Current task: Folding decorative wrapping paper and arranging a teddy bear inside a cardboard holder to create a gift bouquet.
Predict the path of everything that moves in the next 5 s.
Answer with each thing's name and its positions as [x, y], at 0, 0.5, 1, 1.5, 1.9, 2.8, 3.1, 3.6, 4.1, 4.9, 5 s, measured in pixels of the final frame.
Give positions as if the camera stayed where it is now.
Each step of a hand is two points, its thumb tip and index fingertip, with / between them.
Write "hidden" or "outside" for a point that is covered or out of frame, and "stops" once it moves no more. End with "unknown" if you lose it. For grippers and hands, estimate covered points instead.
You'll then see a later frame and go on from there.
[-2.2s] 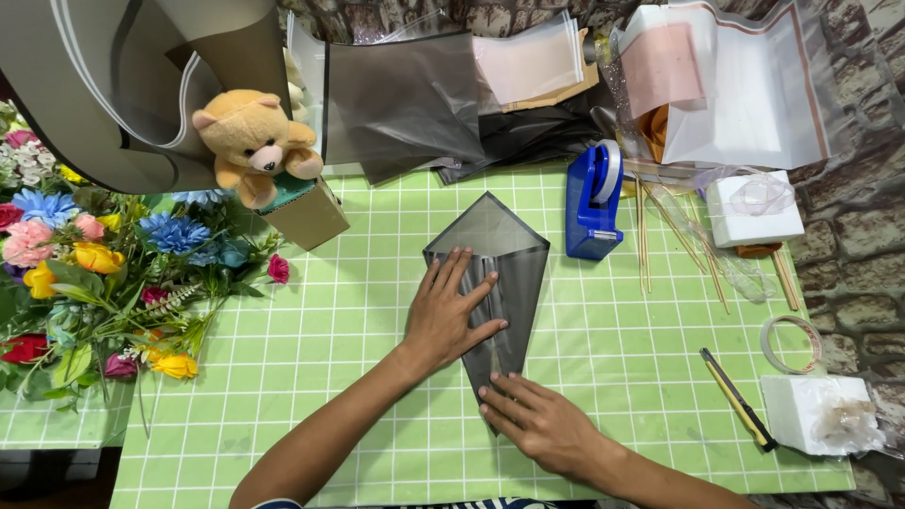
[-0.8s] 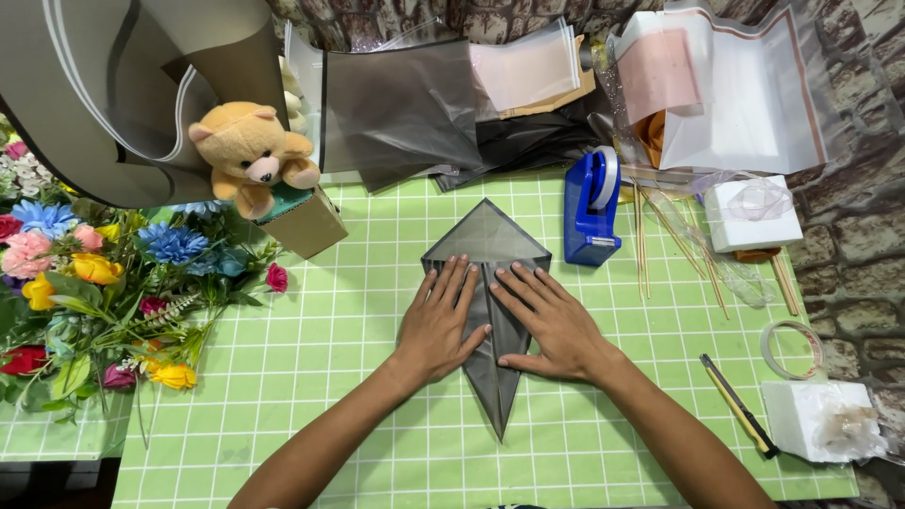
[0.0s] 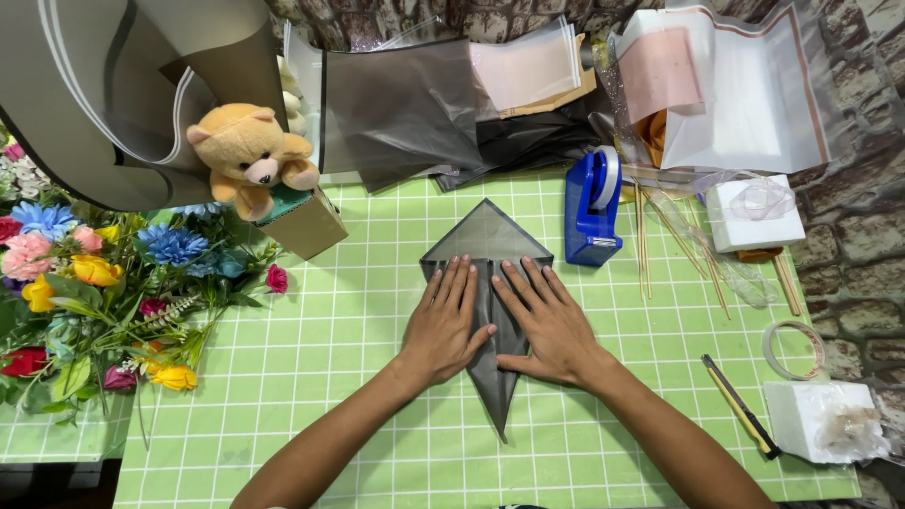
left hand: [498, 327]/[476, 271] [503, 336]/[499, 274] [493, 315]/[477, 272] [487, 307]/[473, 268] [493, 319]/[493, 281] [503, 347]/[495, 278] stops
right hand: [490, 362]/[490, 279] [495, 357]/[493, 282] [487, 381]/[492, 282] [494, 338]/[491, 281] [495, 338]/[501, 282] [502, 344]/[501, 282] [505, 349]/[503, 292] [499, 346]/[506, 286] [503, 345]/[500, 284] [499, 336]/[504, 276] [497, 337]/[504, 277]

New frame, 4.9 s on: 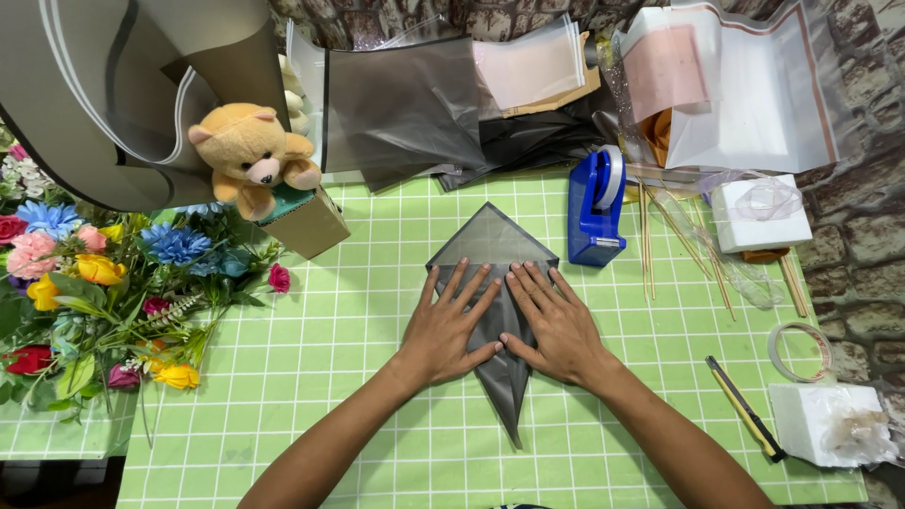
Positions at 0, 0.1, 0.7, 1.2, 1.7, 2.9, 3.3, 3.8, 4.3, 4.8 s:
left hand: [503, 347]/[501, 283] [504, 348]/[501, 282] [503, 369]/[502, 280] [503, 371]/[500, 281] [502, 369]/[501, 281] [499, 398]/[497, 282] [498, 400]/[498, 283] [495, 397]/[496, 282] [493, 399]/[495, 282] [488, 324]/[496, 281]

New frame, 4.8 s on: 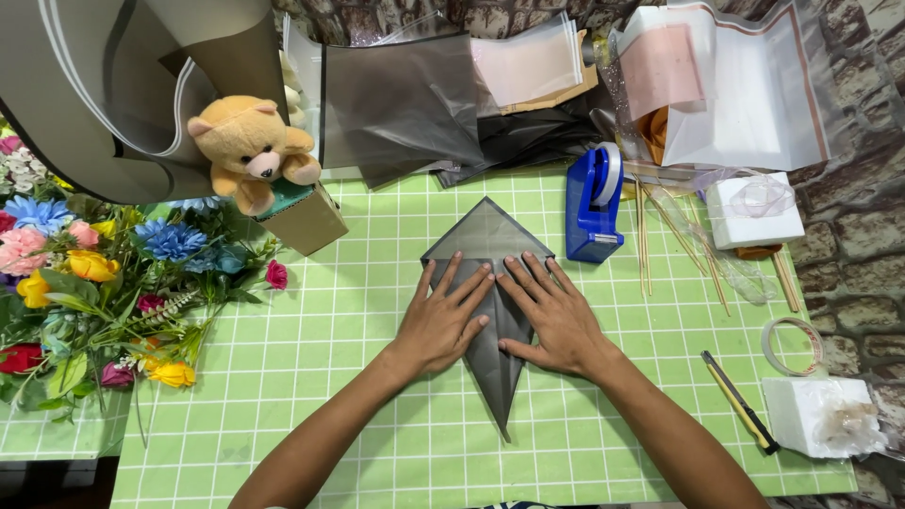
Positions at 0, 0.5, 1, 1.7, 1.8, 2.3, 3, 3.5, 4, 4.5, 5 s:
left hand: [487, 320]/[495, 277] [500, 345]/[494, 279] [500, 353]/[495, 278] [503, 366]/[497, 277] [503, 381]/[499, 276] [501, 393]/[498, 276] stops
right hand: [495, 345]/[495, 275] [495, 349]/[495, 276] [508, 335]/[502, 328] [502, 420]/[488, 413] [497, 432]/[497, 428] [527, 399]/[513, 389] [553, 306]/[540, 298] [617, 218]/[606, 217] [611, 265]/[610, 270] [504, 303]/[477, 260] [491, 303]/[486, 279]

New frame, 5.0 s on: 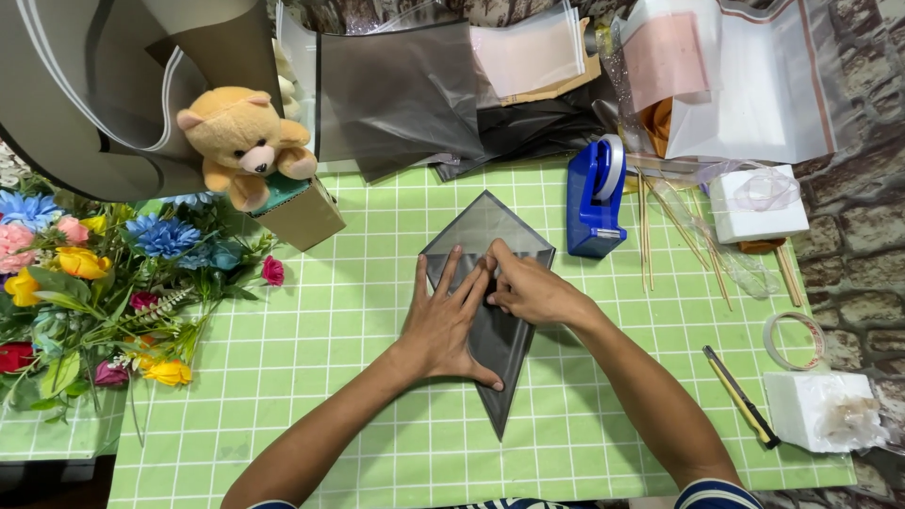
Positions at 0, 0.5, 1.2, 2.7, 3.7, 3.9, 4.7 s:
folded gray wrapping paper cone: [491, 293] [491, 294] [492, 293] [494, 293] [495, 280] [500, 270] [422, 229]
left hand: [505, 389]/[491, 268] [506, 389]/[495, 269] [505, 391]/[498, 272] [510, 360]/[499, 273] [474, 295]/[470, 284] [473, 290]/[468, 278] [425, 297]/[412, 288]
right hand: [493, 299]/[488, 275] [499, 301]/[515, 259] [612, 211]/[601, 216] [506, 359]/[544, 367] [530, 336]/[541, 307] [516, 303]/[518, 280] [415, 274]/[424, 261]

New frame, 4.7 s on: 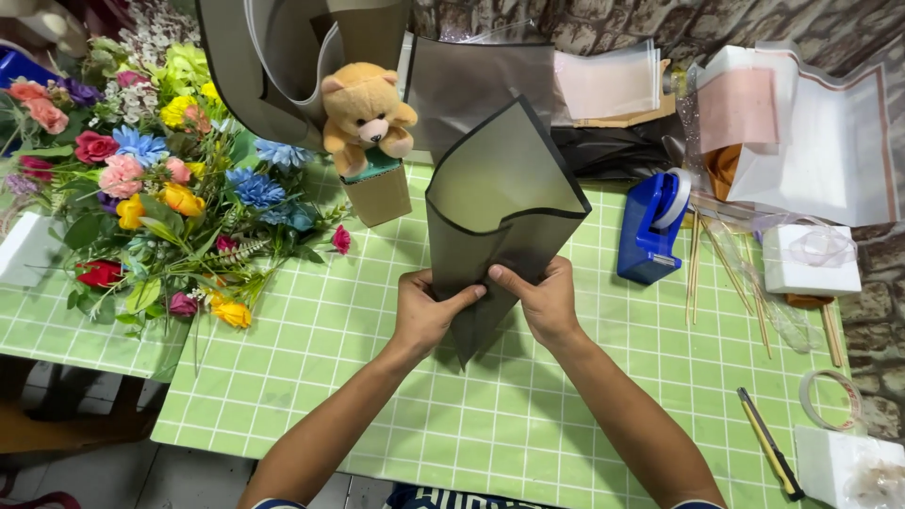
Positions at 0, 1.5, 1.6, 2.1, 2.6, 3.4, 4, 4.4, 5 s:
folded gray wrapping paper cone: [496, 223] [594, 130] [610, 120] [653, 111] [665, 112] [714, 130] [721, 136] [731, 131] [727, 164]
teddy bear bouquet in cardboard holder: [366, 124] [375, 131] [381, 130] [526, 179] [576, 194] [596, 226] [597, 224] [598, 221] [611, 231]
left hand: [488, 286]/[474, 277] [391, 206]/[343, 127] [401, 212]/[358, 130] [527, 281]/[518, 191] [553, 286]/[550, 203] [563, 303]/[570, 226] [565, 302]/[572, 234] [571, 298]/[574, 230] [569, 305]/[579, 226]
right hand: [485, 263]/[494, 253] [547, 220]/[555, 210] [556, 210]/[565, 198] [557, 222]/[565, 199] [592, 216]/[578, 191] [710, 210]/[659, 173] [713, 230]/[673, 177] [702, 220]/[633, 195] [759, 251]/[730, 178]

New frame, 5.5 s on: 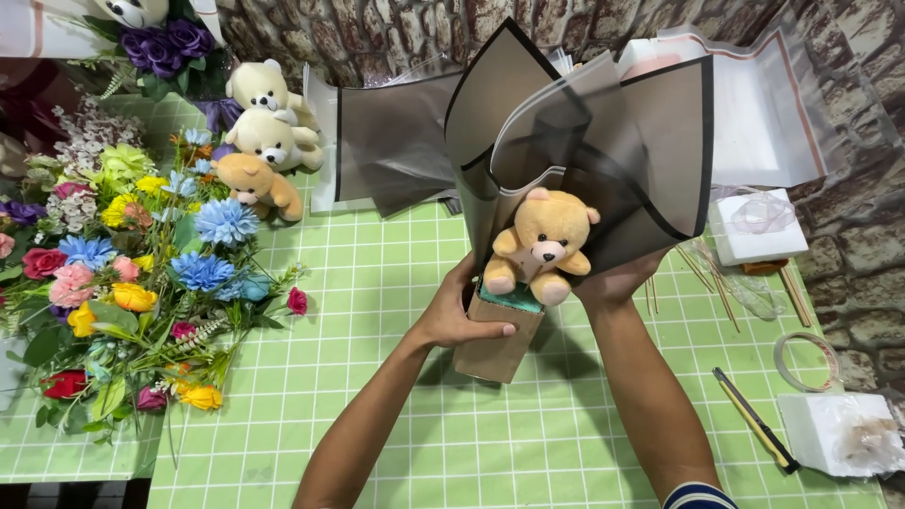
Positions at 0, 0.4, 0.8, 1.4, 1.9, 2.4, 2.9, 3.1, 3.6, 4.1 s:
folded gray wrapping paper cone: [646, 170] [646, 155] [605, 128] [556, 96] [526, 88] [534, 92] [495, 73] [510, 70] [504, 71] [463, 82]
teddy bear bouquet in cardboard holder: [540, 250] [536, 244] [521, 226] [492, 203] [463, 194] [471, 199] [440, 187] [446, 184] [441, 184] [419, 190]
left hand: [513, 329]/[512, 252] [514, 326]/[507, 253] [507, 310]/[490, 239] [500, 285]/[471, 223] [482, 286]/[455, 225] [485, 295]/[463, 239] [468, 280]/[449, 234] [473, 279]/[441, 226] [475, 280]/[436, 226] [470, 280]/[445, 228]
right hand: [683, 248]/[629, 177] [675, 252]/[611, 180] [594, 231]/[535, 201] [589, 221]/[519, 175] [516, 234]/[499, 202] [520, 232]/[503, 206] [513, 252]/[488, 218] [504, 251]/[480, 218] [475, 305]/[480, 216] [471, 299]/[486, 214]

